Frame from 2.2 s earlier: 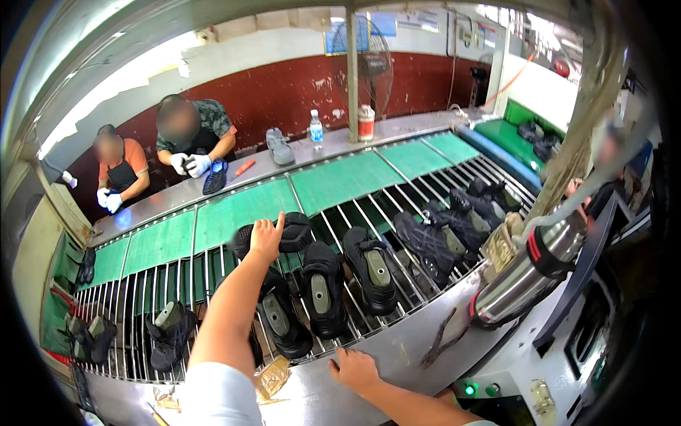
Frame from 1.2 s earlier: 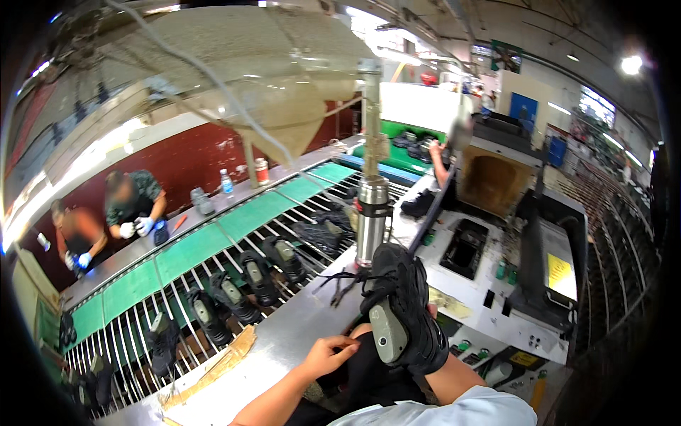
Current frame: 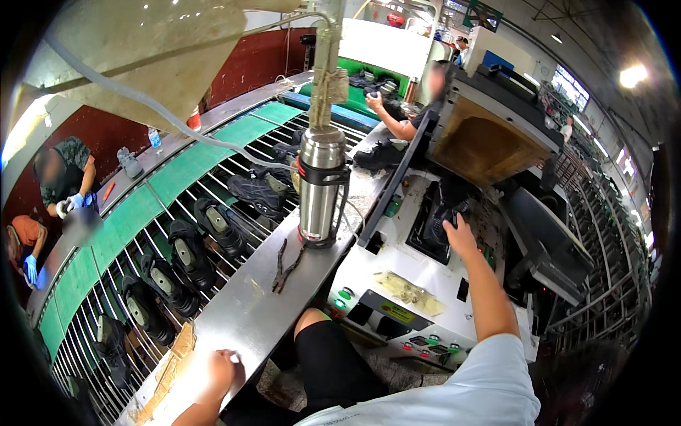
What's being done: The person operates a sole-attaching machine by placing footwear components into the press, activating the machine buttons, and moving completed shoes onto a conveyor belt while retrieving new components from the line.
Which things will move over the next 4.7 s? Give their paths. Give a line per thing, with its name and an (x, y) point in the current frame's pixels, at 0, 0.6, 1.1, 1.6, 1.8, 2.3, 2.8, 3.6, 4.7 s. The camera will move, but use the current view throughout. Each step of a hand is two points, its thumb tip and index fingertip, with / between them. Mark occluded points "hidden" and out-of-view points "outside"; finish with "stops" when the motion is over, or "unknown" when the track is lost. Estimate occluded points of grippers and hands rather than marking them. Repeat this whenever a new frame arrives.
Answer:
black sneaker on a green last: hidden (522, 260) (519, 245) (533, 284) (504, 277) (195, 380) (169, 395) (148, 352) (134, 319)
left hand: (230, 353)/(232, 354) (286, 325)/(288, 323) (193, 398)/(207, 410) (186, 391)/(210, 407) (201, 397)/(212, 403) (208, 421)/(183, 394) (175, 402)/(154, 395) (141, 344)/(124, 339) (133, 319)/(117, 315)
right hand: (446, 224)/(461, 214) (519, 268)/(539, 256) (521, 263)/(537, 265) (516, 301)/(522, 299) (494, 305)/(498, 300) (240, 389)/(232, 389) (272, 391)/(265, 383) (303, 340)/(304, 336) (297, 340)/(300, 340)

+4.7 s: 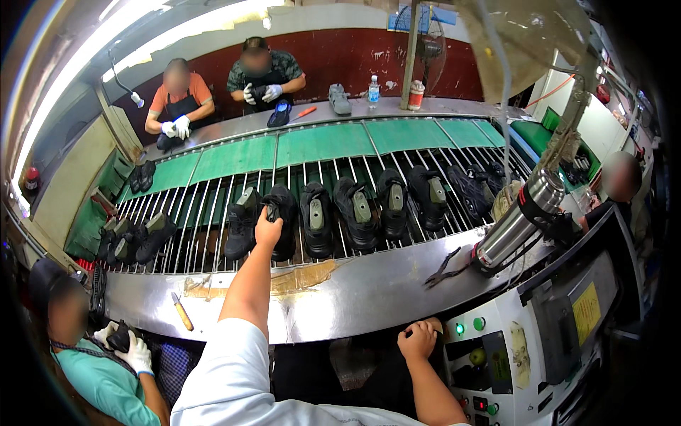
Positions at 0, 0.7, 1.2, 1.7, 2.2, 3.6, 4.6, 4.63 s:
black sneaker on a green last: hidden hidden hidden hidden hidden (585, 280) (243, 336) (238, 338)
black sneaker on a green last: (280, 220) (297, 226) stops
left hand: (277, 220)/(262, 207) (244, 281)/(244, 288) (244, 281)/(242, 287) (241, 278)/(239, 284) (240, 276)/(236, 279) (248, 284)/(247, 289) (236, 346)/(222, 332) (234, 344)/(220, 333)
right hand: (406, 332)/(409, 333) (406, 336)/(409, 336) (404, 336)/(407, 338) (399, 336)/(403, 337) (399, 335)/(405, 334) (578, 290)/(593, 297) (299, 381)/(292, 358) (298, 380)/(291, 360)

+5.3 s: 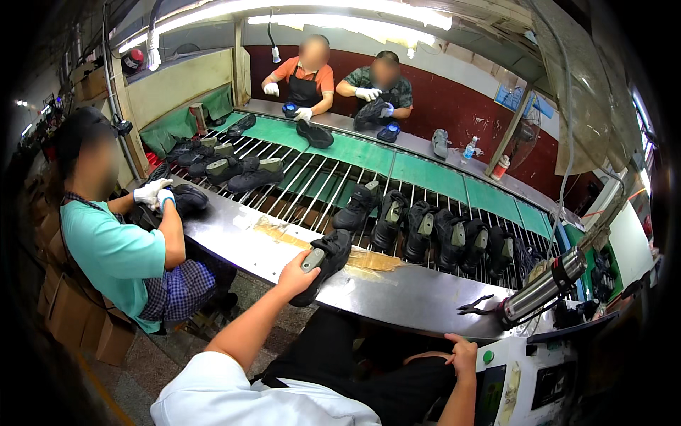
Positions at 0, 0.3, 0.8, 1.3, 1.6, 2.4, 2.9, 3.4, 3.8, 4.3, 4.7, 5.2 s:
left hand: (318, 270)/(310, 252) (321, 262)/(311, 245) (303, 209)/(306, 223) (315, 214)/(309, 220) (320, 217)/(312, 224) (321, 219)/(314, 224) (320, 218)/(313, 224) (318, 218)/(310, 224) (318, 218)/(310, 224) (319, 218)/(311, 224) (318, 223)/(311, 225) (320, 224)/(313, 225)
right hand: (457, 346)/(447, 338) (480, 333)/(471, 333) (449, 358)/(446, 353) (445, 366)/(444, 358) stops

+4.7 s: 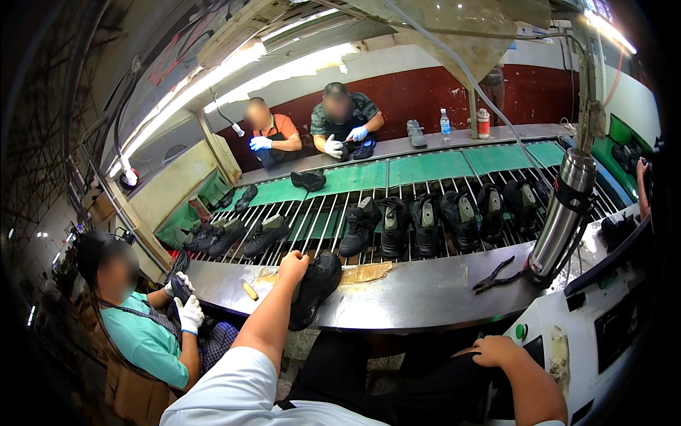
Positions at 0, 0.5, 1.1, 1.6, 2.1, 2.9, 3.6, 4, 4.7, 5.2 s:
black sneaker on a green last: (182, 295) (182, 295) (182, 295) (182, 295) (182, 295) (230, 325) (488, 398) hidden hidden hidden
left hand: (305, 257)/(302, 260) (308, 257)/(305, 260) (319, 254)/(316, 257) (315, 253)/(314, 255) (313, 254)/(312, 256) (266, 332)/(264, 309) outside outside/(484, 425) (482, 413)/(483, 410) outside
right hand: (476, 358)/(477, 348) (479, 358)/(481, 347) (489, 356)/(491, 343) (487, 356)/(490, 343) (485, 358)/(487, 345) (413, 376)/(415, 360) (417, 372)/(478, 346) unknown

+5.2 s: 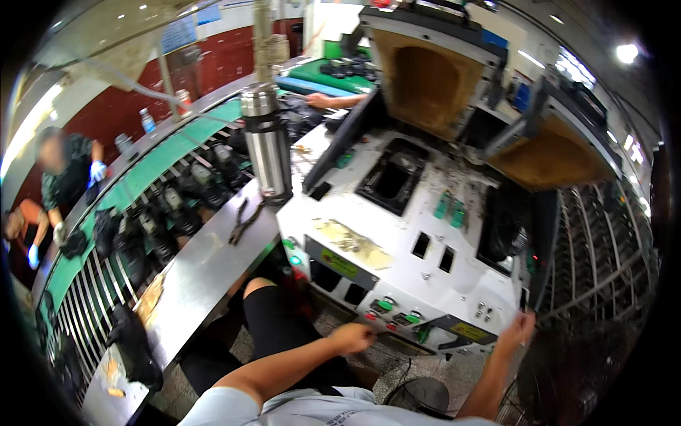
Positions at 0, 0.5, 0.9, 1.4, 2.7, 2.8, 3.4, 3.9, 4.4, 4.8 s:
black sneaker on a green last: (134, 345) (134, 345) (134, 345) (121, 314) (146, 241) stops
black sneaker on a green last: hidden (109, 226) (109, 226) (109, 226) (112, 222) (109, 225) (155, 347) (269, 330) (274, 331) (385, 188)
left hand: (373, 340)/(372, 336) (354, 326)/(354, 325) (146, 374)/(122, 379) (147, 333)/(126, 330) (117, 242)/(105, 239) (115, 244)/(107, 244) (156, 389)/(166, 372) (217, 316)/(239, 314) (242, 278)/(247, 274) (187, 323)/(186, 319)
right hand: (518, 313)/(524, 310) (448, 340)/(455, 336) (282, 308)/(285, 308) (213, 284)/(213, 280) (181, 276)/(185, 275) (181, 276)/(184, 275) (181, 298)/(182, 302) (308, 296)/(284, 287) (319, 316)/(282, 306) (399, 186)/(426, 170)

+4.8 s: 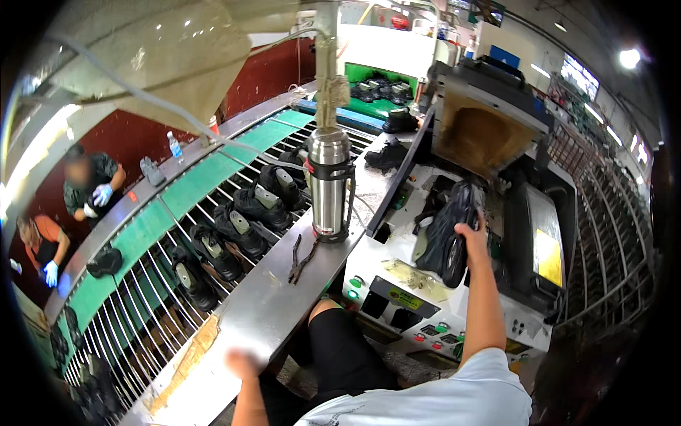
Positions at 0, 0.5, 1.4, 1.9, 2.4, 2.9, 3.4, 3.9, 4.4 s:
black sneaker on a green last: hidden hidden hidden hidden (530, 262) (551, 246) (510, 276) (199, 387) (156, 416)
black sneaker on a green last: (449, 232) (446, 207) (457, 216) (457, 216) hidden hidden hidden hidden hidden
left hand: (238, 356)/(239, 352) (243, 364)/(247, 362) (316, 292)/(325, 290) (244, 319)/(246, 318) (217, 362)/(218, 362) (224, 362)/(226, 363) (289, 341)/(292, 337) (197, 407)/(196, 389) (144, 410)/(138, 411)
right hand: (457, 228)/(473, 210) (445, 189)/(469, 177) (464, 308)/(469, 301) (526, 288)/(538, 280) (524, 235)/(537, 226) (532, 265)/(559, 263) (500, 297)/(512, 283) (303, 387)/(285, 371) (311, 362)/(304, 352)

